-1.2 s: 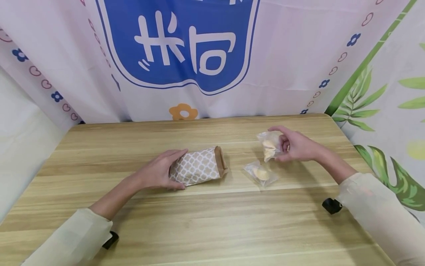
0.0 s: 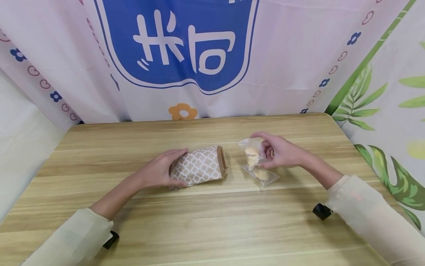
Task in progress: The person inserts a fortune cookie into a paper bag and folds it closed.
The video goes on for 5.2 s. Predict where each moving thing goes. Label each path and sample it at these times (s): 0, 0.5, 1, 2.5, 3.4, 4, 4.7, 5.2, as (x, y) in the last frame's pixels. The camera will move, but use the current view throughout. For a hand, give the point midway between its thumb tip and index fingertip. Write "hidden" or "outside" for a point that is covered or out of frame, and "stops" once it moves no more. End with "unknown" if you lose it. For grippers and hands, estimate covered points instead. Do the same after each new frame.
fortune cookie in clear wrapper: (252, 153) (247, 156) (238, 157) (230, 159) (232, 160) (229, 157) stops
right hand: (250, 152) (245, 154) (237, 156) (229, 158) (232, 158) (228, 156) (224, 159) (227, 157)

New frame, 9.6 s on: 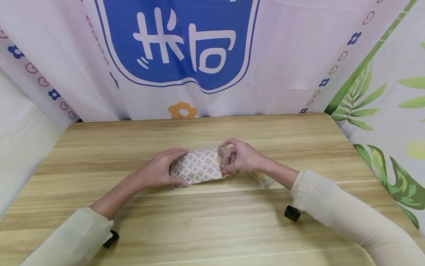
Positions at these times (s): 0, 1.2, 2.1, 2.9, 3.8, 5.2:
right hand: (217, 158) (217, 160) (217, 159) (215, 160) (217, 159) (236, 152)

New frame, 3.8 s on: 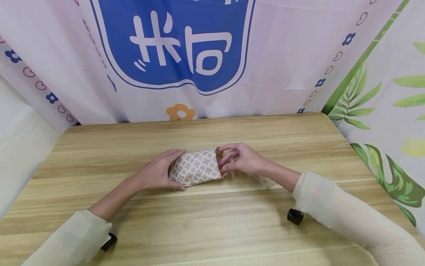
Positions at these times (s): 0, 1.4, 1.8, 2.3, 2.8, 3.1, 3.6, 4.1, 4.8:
fortune cookie in clear wrapper: (263, 180) (263, 180) (263, 180) (263, 180) (263, 176) (262, 175) (260, 171) stops
right hand: (215, 160) (234, 153) (242, 158) (250, 165) (255, 172) (255, 174) (253, 169) stops

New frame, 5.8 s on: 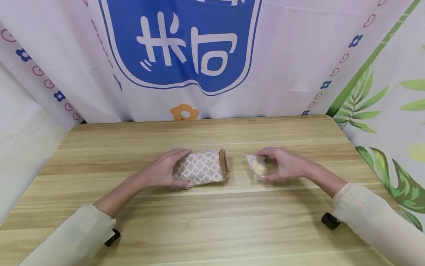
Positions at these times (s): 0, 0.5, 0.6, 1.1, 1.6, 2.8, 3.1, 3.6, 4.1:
fortune cookie in clear wrapper: (258, 167) (254, 165) (253, 165) (249, 164) (245, 163) (235, 163) stops
right hand: (253, 166) (249, 164) (249, 164) (245, 164) (241, 161) (230, 162) stops

